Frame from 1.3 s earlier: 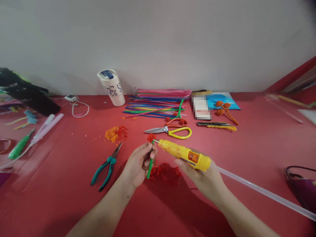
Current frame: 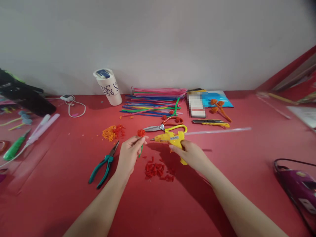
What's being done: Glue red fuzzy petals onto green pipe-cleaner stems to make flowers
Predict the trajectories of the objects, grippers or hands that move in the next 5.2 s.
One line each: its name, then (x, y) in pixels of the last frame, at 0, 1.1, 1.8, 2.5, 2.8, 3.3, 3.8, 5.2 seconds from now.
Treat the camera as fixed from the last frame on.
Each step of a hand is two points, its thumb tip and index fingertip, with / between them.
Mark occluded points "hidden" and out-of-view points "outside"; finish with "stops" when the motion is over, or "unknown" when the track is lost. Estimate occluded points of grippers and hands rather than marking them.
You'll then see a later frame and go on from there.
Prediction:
red flower on green stem: (142, 136) (161, 150) (163, 152) (163, 152) (163, 152) (163, 152) (163, 156) (158, 149)
left hand: (145, 137)/(147, 140) (163, 153)/(164, 161) (165, 156)/(168, 163) (165, 156)/(169, 162) (164, 157)/(170, 161) (161, 157)/(165, 164) (160, 159)/(163, 168) (159, 153)/(163, 160)
right hand: (172, 145)/(181, 153) (172, 150)/(171, 151) (171, 150)/(167, 153) (172, 154)/(167, 154) (173, 153)/(170, 155) (174, 155)/(172, 155) (174, 163)/(169, 164) (178, 143)/(180, 146)

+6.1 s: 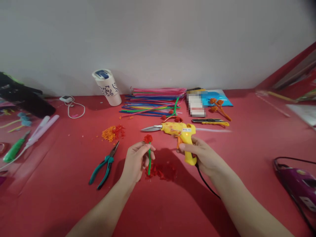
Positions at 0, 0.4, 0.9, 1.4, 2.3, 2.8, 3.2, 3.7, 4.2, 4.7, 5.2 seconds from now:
yellow hot glue gun: (182, 130) (181, 141) (175, 149) (174, 149) (172, 149) (178, 142) (170, 140) (166, 138) stops
red flower on green stem: (148, 142) (144, 140) (145, 140) (145, 140) (145, 140) (140, 138) (142, 139) (140, 137) (141, 138) (156, 148) (159, 150)
left hand: (150, 144)/(153, 150) (147, 142)/(149, 148) (147, 143)/(150, 149) (147, 143)/(150, 149) (147, 142)/(150, 149) (142, 140)/(146, 145) (144, 141)/(147, 146) (143, 140)/(146, 145) (144, 141)/(147, 146) (157, 151)/(159, 157) (158, 154)/(159, 162)
right hand: (179, 143)/(179, 141) (173, 152)/(170, 150) (168, 154)/(169, 159) (167, 154)/(172, 162) (167, 154)/(173, 163) (172, 150)/(172, 150) (170, 147)/(178, 154) (155, 157)/(154, 160) (155, 155)/(154, 158) (169, 147)/(167, 148) (166, 148)/(165, 151)

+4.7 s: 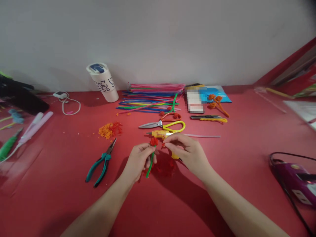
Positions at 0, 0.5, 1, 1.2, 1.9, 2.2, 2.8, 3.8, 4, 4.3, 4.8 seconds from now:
left hand: (155, 147)/(157, 154) (156, 151)/(156, 159) (156, 152)/(157, 160) (156, 152)/(157, 160) (156, 152)/(157, 159) (156, 152)/(157, 159) (155, 153)/(157, 160) (154, 153)/(154, 161) (154, 154)/(155, 162) (155, 153)/(157, 160) (154, 152)/(155, 161)
right hand: (166, 144)/(165, 144) (164, 145)/(163, 148) (163, 145)/(162, 148) (163, 146)/(162, 149) (162, 148)/(161, 148) (163, 147)/(161, 149) stops

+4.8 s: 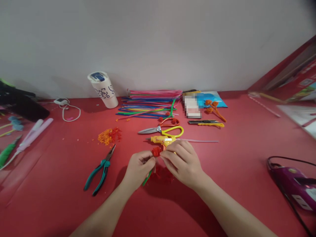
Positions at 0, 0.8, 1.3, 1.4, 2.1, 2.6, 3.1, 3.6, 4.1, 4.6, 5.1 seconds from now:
yellow hot glue gun: (165, 140) (165, 140) (165, 141) (165, 141) (184, 136) (181, 152) (191, 151) (183, 149) (184, 160) (186, 171) (179, 157)
red flower on green stem: (156, 153) (156, 151) (157, 150) (157, 151) (145, 142) (144, 142) (148, 146) (161, 155) (162, 159) (159, 167) (143, 143)
left hand: (154, 159)/(154, 167) (154, 157)/(153, 167) (153, 154)/(153, 162) (153, 155)/(154, 160) (148, 147)/(149, 150) (147, 146)/(147, 149) (146, 151)/(148, 157) (156, 161)/(159, 166) (158, 164)/(161, 166) (154, 167)/(161, 166) (146, 145)/(142, 150)
right hand: (164, 156)/(161, 157) (165, 154)/(161, 154) (168, 146)/(173, 148) (169, 147)/(174, 150) (178, 147)/(173, 145) (170, 159)/(172, 160) (174, 157)/(177, 159) (166, 158)/(169, 149) (168, 161)/(170, 156) (167, 167)/(169, 161) (170, 160)/(174, 167)

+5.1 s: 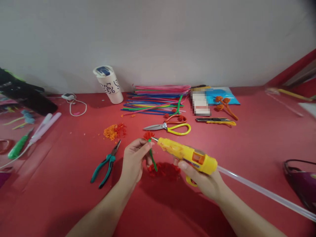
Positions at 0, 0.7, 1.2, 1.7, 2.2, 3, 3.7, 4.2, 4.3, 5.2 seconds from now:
yellow hot glue gun: (188, 155) (185, 158) (183, 158) (184, 158) (183, 158) (181, 159) (180, 156) (172, 141) (171, 141) (168, 139)
red flower on green stem: (149, 140) (150, 140) (150, 140) (149, 139) (148, 139) (149, 140) (147, 139) (142, 135) (141, 135) (145, 138)
left hand: (152, 142)/(148, 146) (152, 143)/(149, 148) (153, 143)/(151, 148) (152, 143)/(151, 149) (150, 142)/(148, 147) (152, 143)/(148, 148) (149, 141)/(147, 145) (145, 138)/(144, 142) (145, 138)/(143, 142) (149, 140)/(148, 144)
right hand: (178, 159)/(181, 166) (172, 162)/(176, 168) (171, 162)/(175, 168) (172, 163)/(176, 169) (172, 163)/(179, 170) (170, 162)/(180, 171) (171, 159)/(181, 168) (173, 147)/(179, 153) (173, 146)/(180, 154) (164, 163)/(159, 165)

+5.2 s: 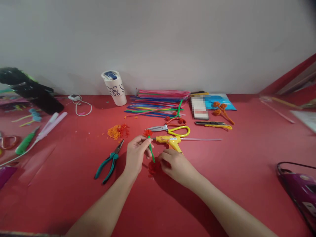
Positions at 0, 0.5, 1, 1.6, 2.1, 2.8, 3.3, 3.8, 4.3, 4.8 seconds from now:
red flower on green stem: (148, 137) (162, 146) (165, 150) (165, 150) (166, 149) (166, 147) (163, 143) (175, 139) (177, 138) (177, 136)
pale pink fuzzy flower: hidden hidden hidden (26, 164) (26, 164) (26, 164) (26, 164) (26, 164) (68, 165) (114, 165)
left hand: (151, 139)/(150, 143) (163, 149)/(160, 154) (165, 154)/(163, 158) (166, 154)/(163, 158) (166, 155)/(163, 158) (166, 154)/(164, 158) (165, 148)/(165, 149) (88, 140)/(90, 139) unknown
right hand: (164, 162)/(159, 164) (174, 147)/(172, 150) (174, 147)/(175, 152) (173, 147)/(172, 150) (173, 148)/(172, 151) (173, 148)/(173, 148) (164, 155)/(164, 155) (170, 150)/(174, 154) (172, 150)/(176, 152) (172, 147)/(177, 153)

